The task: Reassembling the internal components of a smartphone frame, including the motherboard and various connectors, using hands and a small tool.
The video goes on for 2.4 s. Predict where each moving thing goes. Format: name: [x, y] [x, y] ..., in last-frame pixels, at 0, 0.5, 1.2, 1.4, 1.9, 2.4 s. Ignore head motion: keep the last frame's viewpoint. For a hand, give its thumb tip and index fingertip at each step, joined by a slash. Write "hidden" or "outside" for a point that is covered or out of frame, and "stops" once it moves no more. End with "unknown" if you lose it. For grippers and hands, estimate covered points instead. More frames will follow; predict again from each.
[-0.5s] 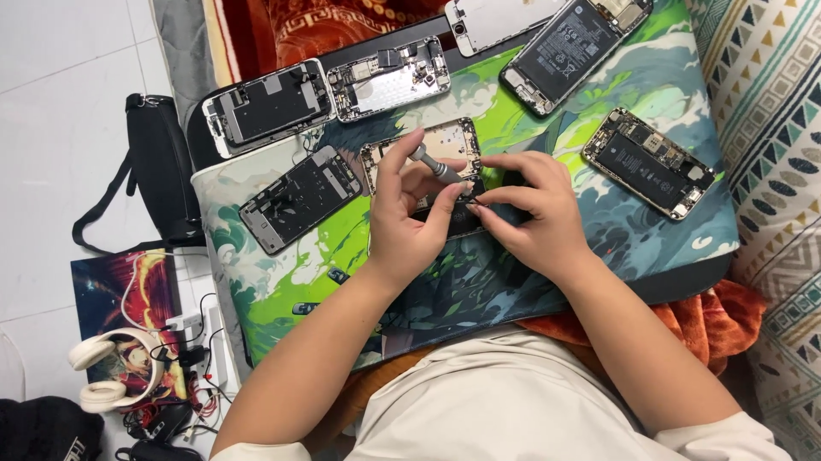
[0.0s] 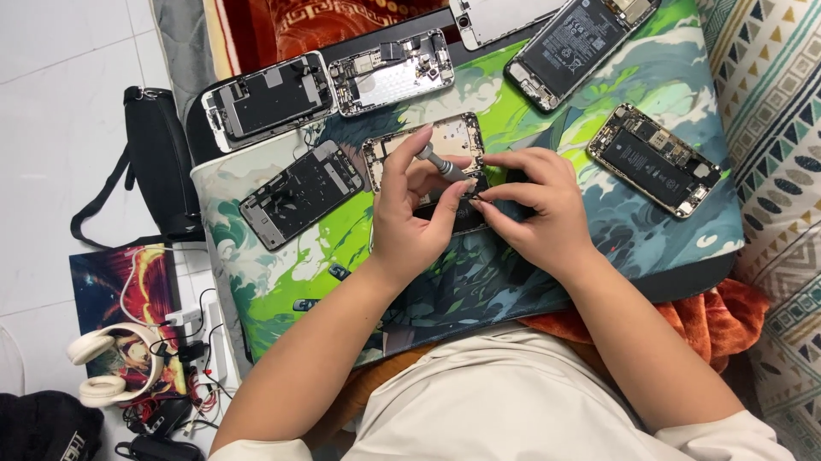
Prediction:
small silver precision screwdriver: [444, 166] [443, 169] [471, 201] [474, 204] hidden hidden
left hand: [464, 186]/[425, 130] [462, 186]/[425, 132] [475, 213]/[480, 168] [478, 217]/[485, 172] [503, 220]/[509, 195] [490, 226]/[507, 211]
right hand: [479, 197]/[479, 196] [475, 210]/[483, 188] [476, 230]/[499, 189] [478, 230]/[499, 189] [485, 223]/[502, 189] [483, 225]/[502, 190]

